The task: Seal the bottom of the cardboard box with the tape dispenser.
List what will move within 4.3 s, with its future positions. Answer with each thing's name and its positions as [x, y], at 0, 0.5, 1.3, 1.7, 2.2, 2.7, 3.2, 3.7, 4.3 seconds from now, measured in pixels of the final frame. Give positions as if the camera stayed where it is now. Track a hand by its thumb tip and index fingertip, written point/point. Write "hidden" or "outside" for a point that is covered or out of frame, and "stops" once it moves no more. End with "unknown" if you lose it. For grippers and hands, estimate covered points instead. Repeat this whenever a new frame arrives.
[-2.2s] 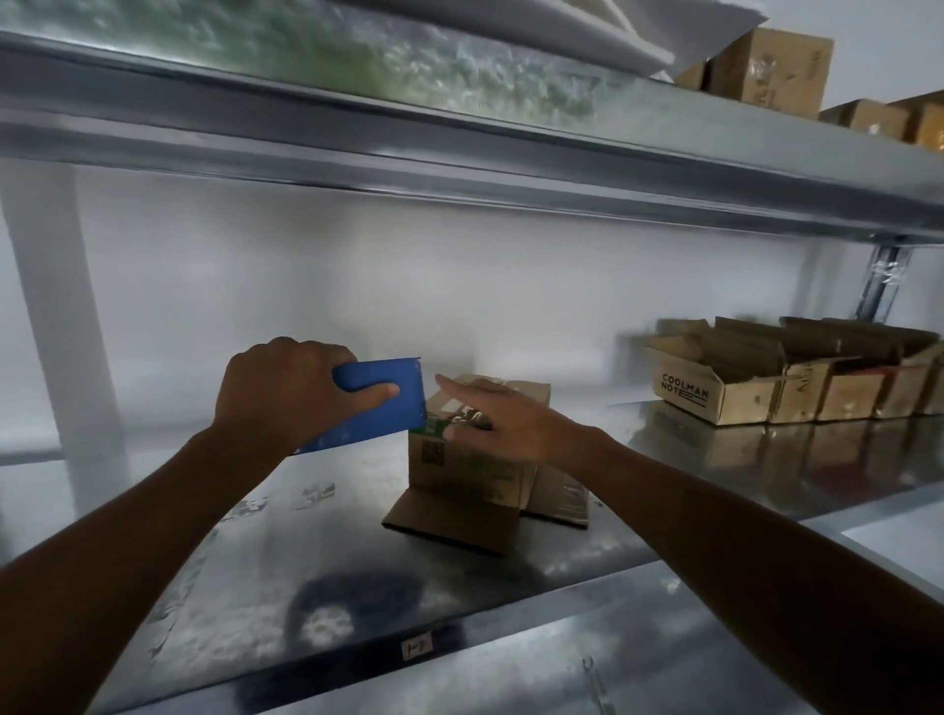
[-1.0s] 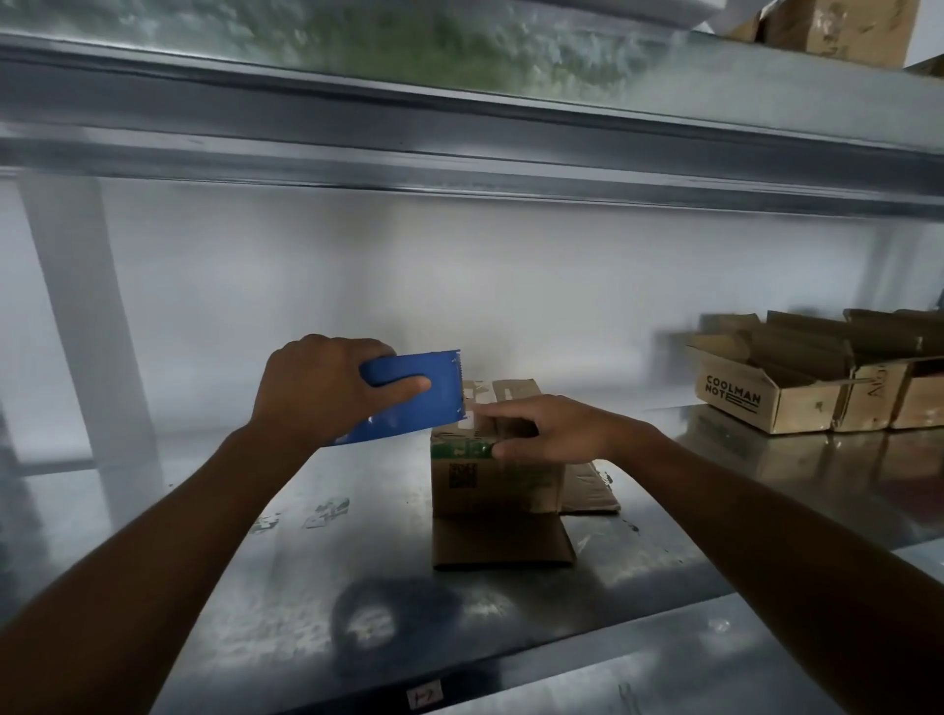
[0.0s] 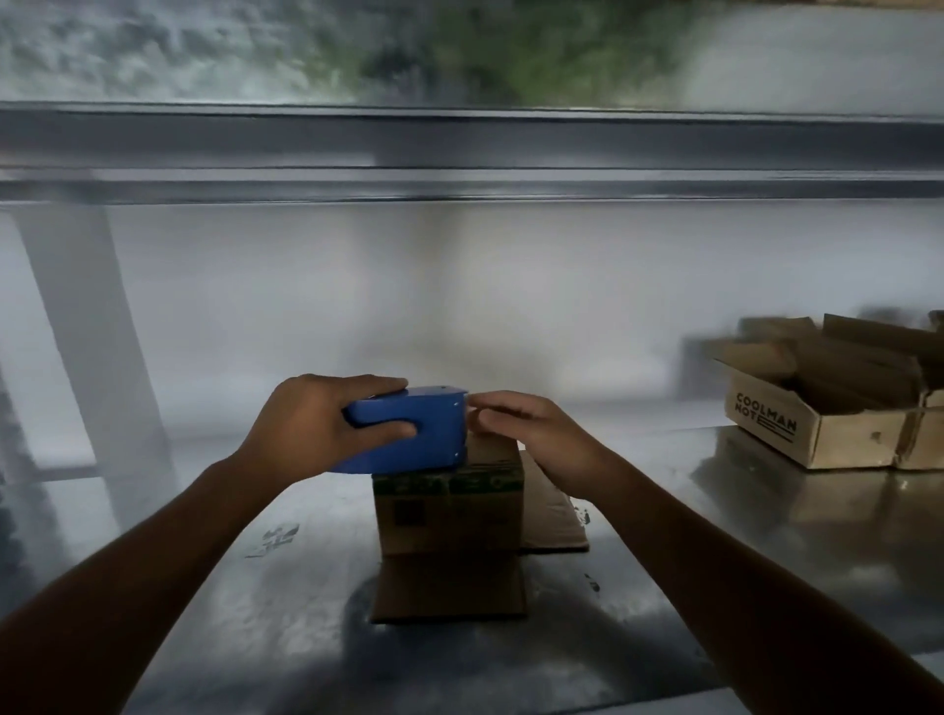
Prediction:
blue tape dispenser: [395, 431] [398, 433] [400, 433] [400, 421] [364, 434] [329, 443] [336, 448] [340, 450] [348, 450]
left hand: [410, 424]/[403, 383] [399, 432]/[406, 386] [399, 429]/[409, 382] [401, 412]/[406, 364] [385, 425]/[391, 388] [346, 431]/[360, 398] [357, 428]/[370, 405] [357, 428]/[370, 410] [369, 429]/[382, 412]
right hand: [484, 411]/[468, 398] [472, 424]/[459, 402] [472, 410]/[463, 418] [485, 402]/[478, 418] [531, 431]/[531, 458] [533, 442]/[537, 468] [535, 467]/[531, 476] [521, 461]/[531, 501] [457, 455]/[447, 428]

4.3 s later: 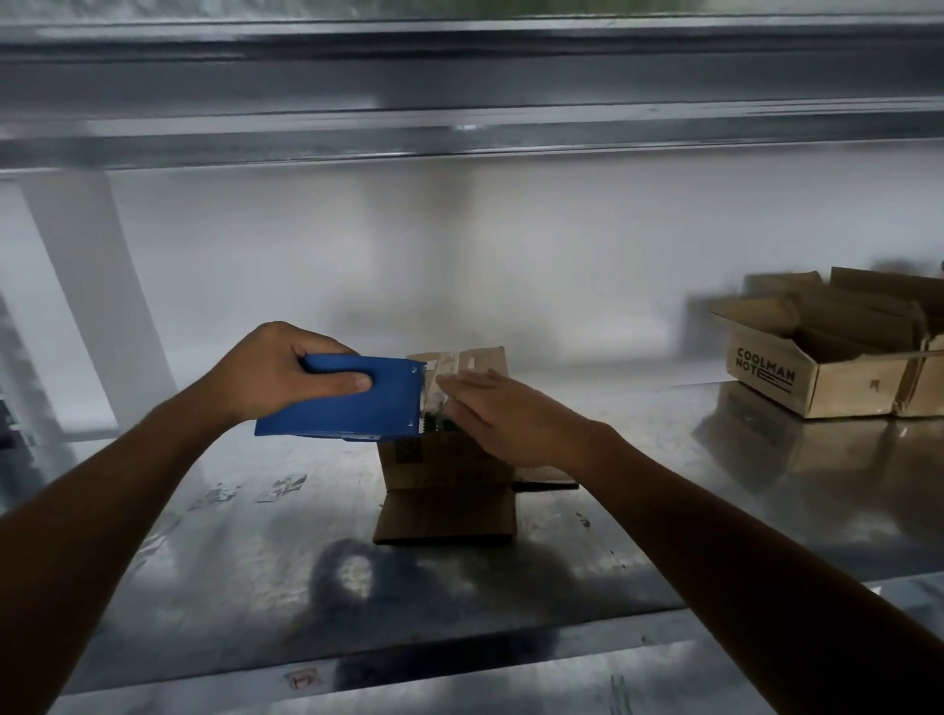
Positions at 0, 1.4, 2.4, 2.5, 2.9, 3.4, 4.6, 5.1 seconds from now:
blue tape dispenser: [342, 397] [238, 412] [326, 413] [330, 412] [280, 409] [290, 401] [283, 393] [265, 392]
small cardboard box with green print: [447, 435] [447, 434] [449, 432] [452, 431] [444, 430] [445, 433] [421, 440] [389, 444]
left hand: [361, 376]/[374, 361] [262, 402]/[261, 376] [353, 390]/[309, 387] [356, 388]/[315, 386] [307, 392]/[265, 393] [318, 385]/[278, 390] [304, 372]/[278, 371] [275, 371]/[272, 354]
right hand: [450, 404]/[441, 381] [450, 410]/[429, 386] [412, 433]/[390, 400] [418, 435]/[393, 402] [389, 409]/[359, 381] [398, 416]/[358, 413] [372, 413]/[401, 395] [380, 434]/[389, 412]

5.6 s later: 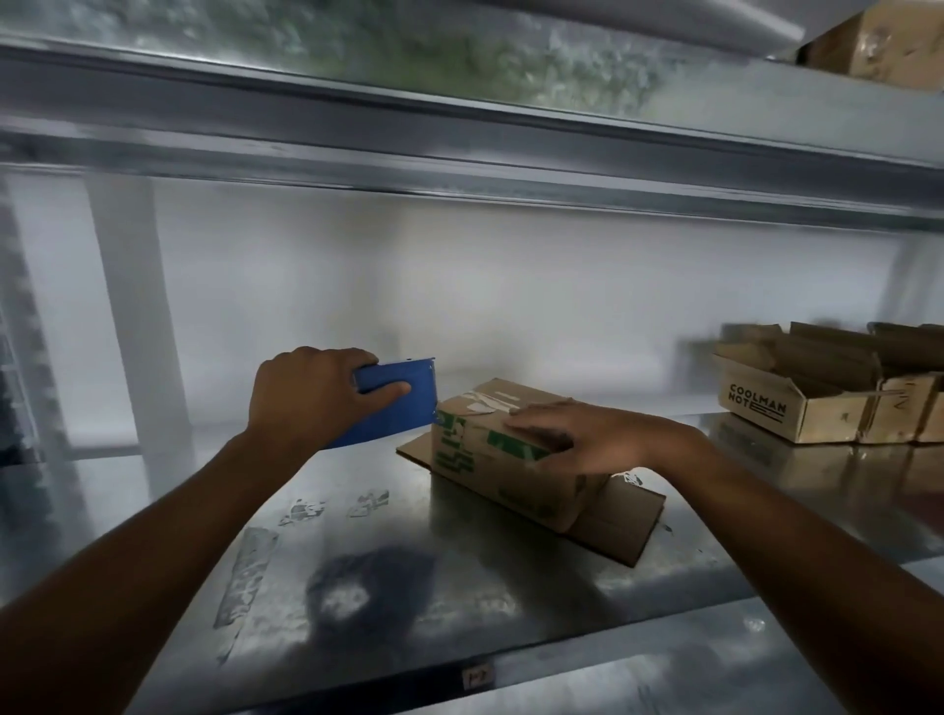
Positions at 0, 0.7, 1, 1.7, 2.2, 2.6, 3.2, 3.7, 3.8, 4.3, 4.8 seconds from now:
blue tape dispenser: [378, 401] [384, 411] [383, 418] [375, 422] [368, 428] [373, 420] [418, 391] [447, 391] stops
small cardboard box with green print: [516, 457] [529, 459] [528, 455] [524, 453] [514, 455] [507, 454] [490, 464] [493, 442] stops
left hand: [401, 382]/[368, 366] [409, 389]/[377, 369] [406, 397]/[376, 379] [400, 397]/[368, 390] [390, 408]/[357, 392] [395, 398]/[360, 383] [429, 378]/[414, 345] [459, 381]/[451, 353] [457, 383]/[454, 352] [449, 393]/[455, 346] [456, 396]/[454, 359]
right hand: [536, 465]/[507, 418] [493, 449]/[493, 412] [520, 458]/[503, 417] [459, 437]/[476, 414] [443, 449]/[467, 436] [458, 448]/[464, 424] [537, 454]/[496, 433] [543, 441]/[518, 416] [546, 442]/[518, 414] [521, 391]/[510, 378] [511, 402]/[505, 394]

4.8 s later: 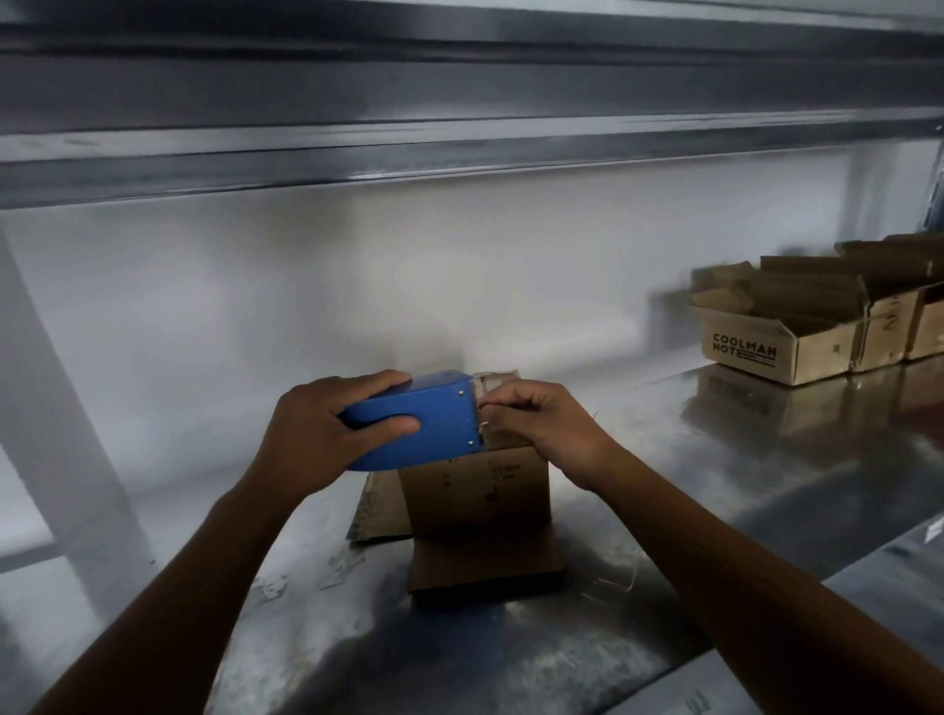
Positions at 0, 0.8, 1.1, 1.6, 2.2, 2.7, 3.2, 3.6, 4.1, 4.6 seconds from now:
blue tape dispenser: [409, 422] [419, 427] [405, 431] [419, 432] [284, 454] [290, 456] [299, 459] [310, 460] [299, 464] [297, 468]
small cardboard box with green print: [475, 470] [475, 470] [475, 470] [475, 470] [475, 470] [475, 470] [475, 470] [475, 470] [456, 464] [456, 464]
left hand: [418, 424]/[408, 378] [421, 425]/[413, 375] [408, 420]/[399, 379] [425, 439]/[387, 415] [314, 454]/[269, 439] [317, 447]/[277, 442] [322, 449]/[287, 445] [326, 447]/[295, 446] [315, 453]/[282, 449] [312, 458]/[283, 449]
right hand: [487, 411]/[478, 404] [498, 396]/[496, 407] [498, 402]/[503, 420] [523, 402]/[529, 421] [574, 417]/[576, 441] [555, 435]/[558, 454] [545, 438]/[547, 472] [519, 393]/[507, 379] [455, 460]/[424, 421] [404, 448]/[392, 416]

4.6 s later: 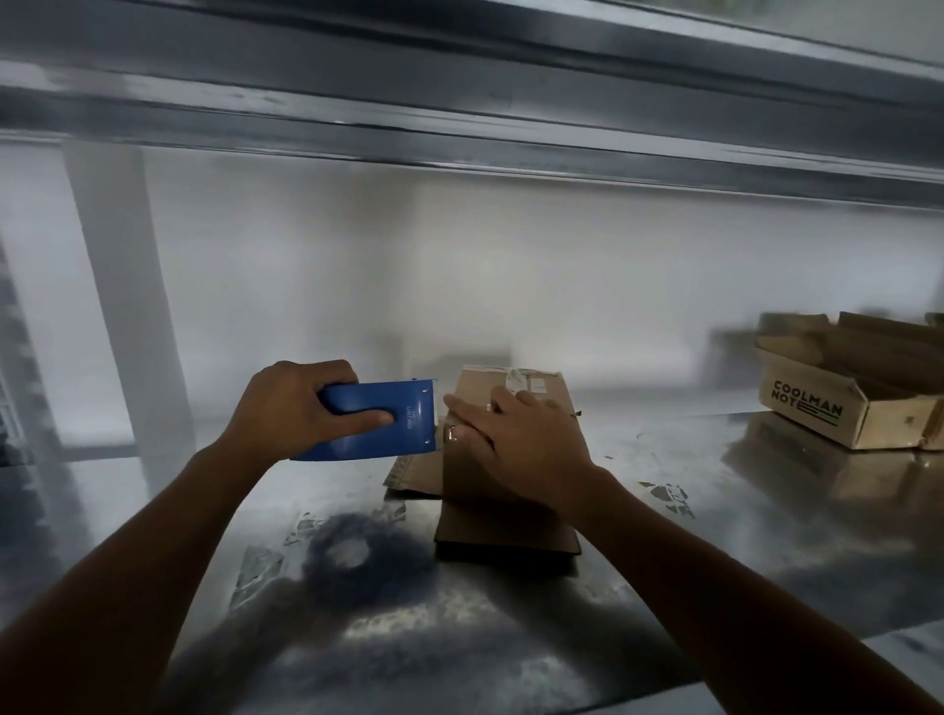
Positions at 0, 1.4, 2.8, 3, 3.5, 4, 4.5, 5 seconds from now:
blue tape dispenser: [364, 420] [378, 412] [296, 412] [300, 428] [313, 440] [270, 485] [225, 552] [212, 567]
small cardboard box with green print: [509, 448] [508, 449] [497, 465] [497, 463] [507, 474] [505, 485] [489, 511] [491, 510]
left hand: [381, 414]/[354, 401] [415, 402]/[363, 378] [329, 401]/[256, 395] [331, 416]/[260, 412] [333, 401]/[267, 430] [264, 480]/[218, 484] [242, 543]/[194, 530] [233, 545]/[182, 532]
right hand: [461, 424]/[452, 393] [459, 421]/[457, 394] [460, 437]/[417, 419] [436, 435]/[430, 436] [443, 447]/[420, 448] [452, 469]/[413, 423] [413, 497]/[360, 466] [418, 498]/[384, 493]

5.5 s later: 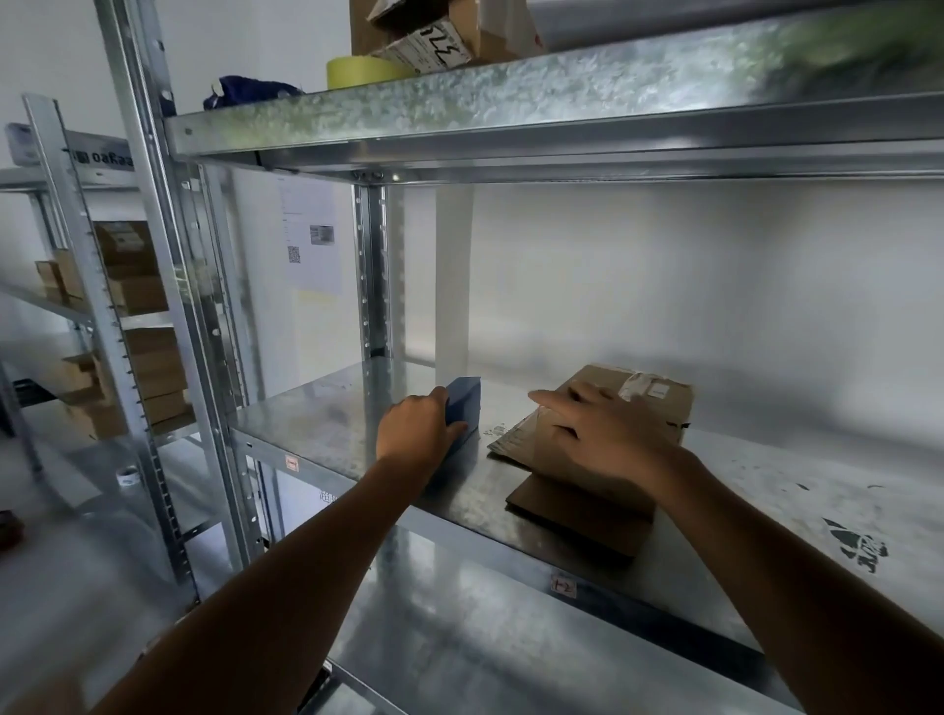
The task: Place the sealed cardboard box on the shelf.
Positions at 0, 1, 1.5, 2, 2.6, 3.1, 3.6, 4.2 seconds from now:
small cardboard box with green print: [608, 448] [608, 443] [636, 430] [677, 422] [725, 419] [650, 402] [625, 416] [605, 427]
left hand: [463, 418]/[443, 397] [606, 395]/[593, 415] [634, 415]/[622, 387] [671, 392]/[663, 364] [680, 343]/[686, 322] [585, 361]/[598, 378] [574, 366]/[564, 381] [551, 384]/[528, 390]
right hand: [557, 421]/[533, 388] [682, 411]/[682, 390] [703, 380]/[689, 371] [714, 366]/[729, 324] [745, 379]/[772, 325] [710, 414]/[695, 389] [613, 418]/[624, 359] [605, 455]/[655, 382]

